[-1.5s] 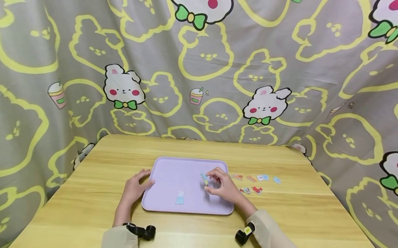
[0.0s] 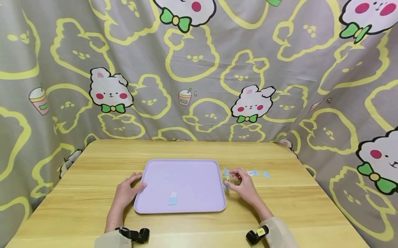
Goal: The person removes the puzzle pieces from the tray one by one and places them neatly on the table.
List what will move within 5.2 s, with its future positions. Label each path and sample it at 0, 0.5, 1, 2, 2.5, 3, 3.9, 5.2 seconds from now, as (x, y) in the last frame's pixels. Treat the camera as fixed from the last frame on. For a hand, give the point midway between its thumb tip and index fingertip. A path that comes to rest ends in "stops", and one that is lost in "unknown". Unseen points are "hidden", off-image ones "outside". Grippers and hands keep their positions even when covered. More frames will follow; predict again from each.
blue and yellow puzzle piece: (227, 174) (235, 174) (244, 174) (256, 176) (263, 178) (264, 181) (263, 182) (261, 183)
right hand: (228, 179) (234, 179) (244, 178) (258, 179) (262, 181) (263, 184) (263, 185) (227, 181)

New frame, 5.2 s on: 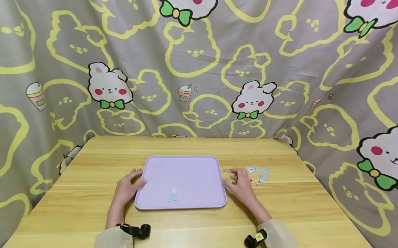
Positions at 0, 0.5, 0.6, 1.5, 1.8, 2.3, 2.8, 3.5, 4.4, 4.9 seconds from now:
light blue and white puzzle piece: (173, 194) (173, 194) (173, 194) (173, 194) (173, 194) (174, 196) (174, 194) (173, 183) (179, 178) (185, 177)
right hand: (227, 177) (205, 182) (201, 184) (176, 195) (172, 197) (172, 197) (174, 197) (173, 186) (179, 180) (185, 178)

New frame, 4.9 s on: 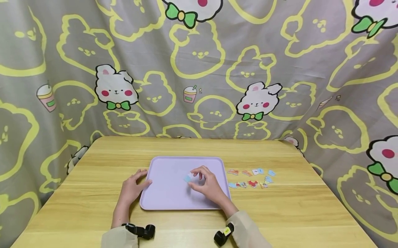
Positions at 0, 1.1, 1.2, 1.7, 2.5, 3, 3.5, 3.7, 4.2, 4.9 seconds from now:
light blue and white puzzle piece: (189, 178) (204, 176) (206, 175) (214, 173) (233, 171) (243, 170) (252, 171) (255, 171) (263, 172) (273, 173)
right hand: (189, 179) (204, 177) (206, 177) (214, 175) (233, 173) (242, 173) (252, 173) (255, 173) (264, 173) (275, 175)

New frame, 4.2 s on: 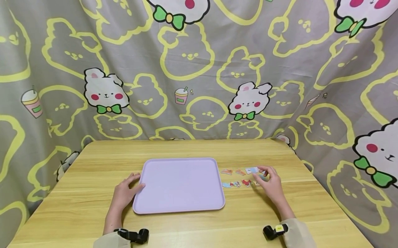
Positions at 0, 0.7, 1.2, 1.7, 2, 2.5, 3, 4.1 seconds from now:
light blue and white puzzle piece: (256, 170) (265, 171) (271, 173) (276, 175) (275, 176) (274, 178) stops
right hand: (257, 172) (267, 174) (274, 175) (278, 177) (278, 178) (277, 181) stops

